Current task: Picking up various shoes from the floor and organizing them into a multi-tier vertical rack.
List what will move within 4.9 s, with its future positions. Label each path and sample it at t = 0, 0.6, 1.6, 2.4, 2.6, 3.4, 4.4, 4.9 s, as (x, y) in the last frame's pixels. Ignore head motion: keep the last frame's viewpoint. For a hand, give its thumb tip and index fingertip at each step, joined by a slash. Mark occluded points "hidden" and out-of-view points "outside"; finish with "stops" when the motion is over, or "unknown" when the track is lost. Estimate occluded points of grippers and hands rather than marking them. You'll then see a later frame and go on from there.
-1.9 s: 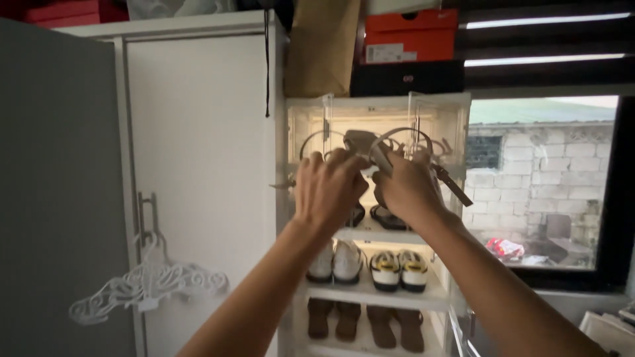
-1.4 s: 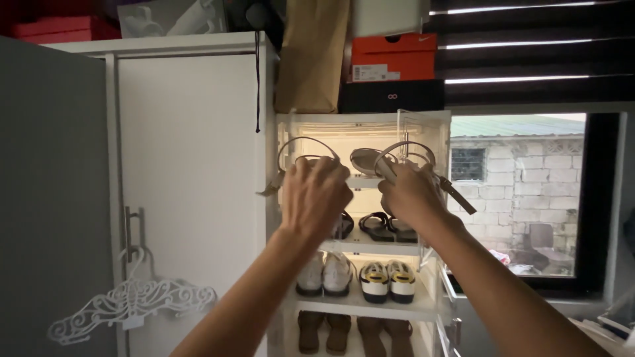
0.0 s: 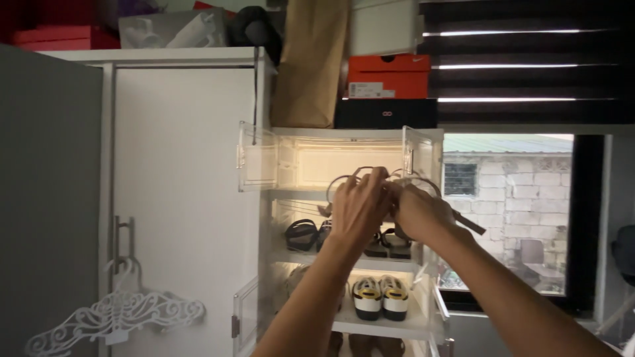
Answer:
beige ankle-strap heeled sandal: (350, 188) (341, 205) (366, 240) (365, 255) (370, 247) (345, 224) (319, 162) (289, 153)
beige ankle-strap heeled sandal: (405, 195) (397, 213) (397, 233) (396, 243) (402, 242) (380, 212) (346, 153) (340, 154)
left hand: (391, 191)/(382, 177) (382, 190)/(373, 176) (361, 195)/(360, 184) (361, 203)/(367, 188) (335, 201)/(328, 183) (375, 150)/(377, 161) (341, 126)/(329, 120) (304, 137)/(291, 134)
right hand: (392, 206)/(386, 187) (384, 237)/(378, 190) (375, 216)/(381, 208) (372, 221)/(382, 207) (376, 218)/(396, 186) (367, 185)/(378, 188) (329, 146)/(333, 135) (334, 141)/(348, 138)

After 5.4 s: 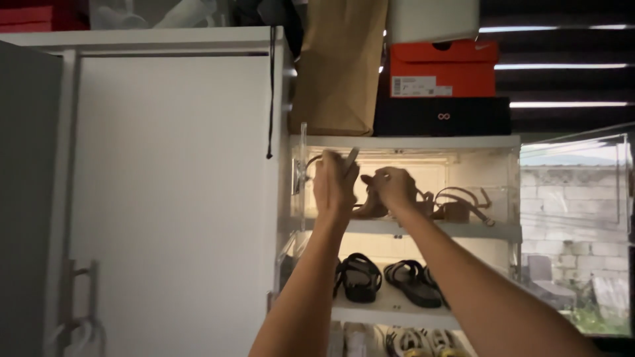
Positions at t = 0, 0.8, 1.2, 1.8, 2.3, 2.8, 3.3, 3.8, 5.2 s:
beige ankle-strap heeled sandal: (334, 180) (323, 201) (330, 203) stops
beige ankle-strap heeled sandal: (377, 198) (364, 204) stops
clear plastic rack door: (300, 176) (300, 176) (300, 176) (290, 182) (328, 188) (339, 189) (341, 185) stops
clear plastic rack door: (581, 186) (581, 186) (581, 186) (581, 186) (581, 186) (565, 191) (471, 187) (453, 188) (461, 186)
left hand: (357, 165)/(340, 159) (342, 203)/(324, 189) (351, 200)/(334, 184) (293, 159)/(306, 116) (338, 182)/(334, 137) (386, 194)/(371, 162) (390, 192)/(378, 165) (373, 211)/(388, 171) (371, 230)/(392, 198)
right hand: (371, 172)/(372, 179) (348, 199)/(358, 198) (370, 211)/(367, 188) (420, 188)/(429, 136) (487, 203)/(509, 145) (549, 205)/(584, 151) (420, 215)/(416, 175) (419, 222)/(402, 180) (417, 241)/(411, 202)

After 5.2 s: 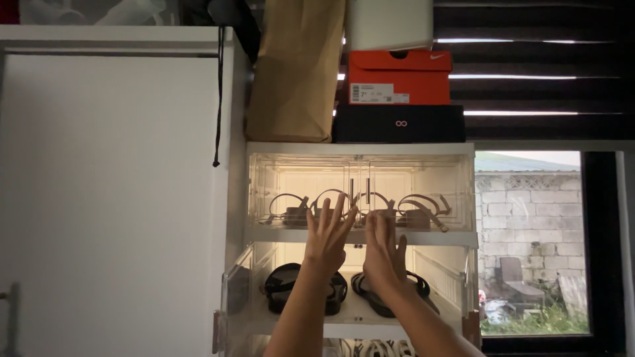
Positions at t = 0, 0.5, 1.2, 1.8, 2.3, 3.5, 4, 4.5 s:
clear plastic rack door: (417, 194) (416, 195) (408, 197) (408, 197) (424, 193) (483, 187) (487, 186) (452, 186)
left hand: (334, 240)/(354, 207) (340, 241)/(360, 208) (294, 253)/(287, 213) (350, 235)/(353, 197) (378, 194)/(376, 188) (414, 201)/(404, 204) (415, 206)/(411, 200) (379, 216)/(380, 219)
right hand: (377, 250)/(372, 210) (378, 250)/(373, 214) (401, 262)/(402, 237) (396, 263)/(394, 215) (382, 218)/(397, 180) (465, 204)/(452, 186) (478, 197)/(447, 178) (423, 187)/(398, 131)

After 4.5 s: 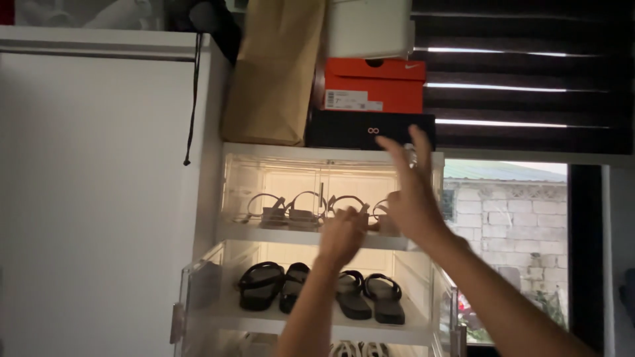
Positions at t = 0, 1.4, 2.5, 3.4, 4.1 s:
clear plastic rack door: (424, 196) (413, 192) (394, 200) (396, 196) (394, 192)
clear plastic rack door: (200, 296) (200, 296) (200, 296) (200, 296) (215, 280)
left hand: (364, 222)/(365, 225) (374, 208)/(375, 206) (325, 242)/(339, 207) (332, 228)/(336, 196) (254, 257)/(243, 256)
right hand: (401, 196)/(377, 140) (374, 196)/(360, 152) (355, 222)/(348, 199) (342, 215)/(340, 190) (381, 234)/(383, 216)

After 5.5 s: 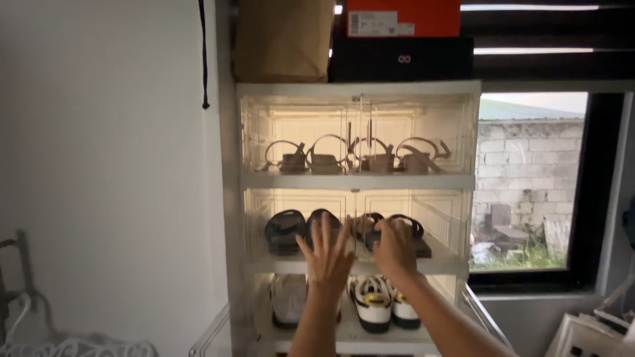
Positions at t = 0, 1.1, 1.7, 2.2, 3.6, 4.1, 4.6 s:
clear plastic rack door: (211, 337) (305, 301) (303, 300) (302, 299) (303, 287) stops
clear plastic rack door: (488, 320) (428, 308) (416, 300) (415, 298) (418, 286) stops
left hand: (354, 256)/(348, 219) (356, 282)/(324, 264) (375, 318)/(360, 284) (366, 314)/(354, 283) outside/(327, 351) outside outside
right hand: (377, 243)/(378, 229) (392, 285)/(399, 285) (379, 313)/(375, 285) (376, 310)/(368, 283) outside outside/(390, 345) outside

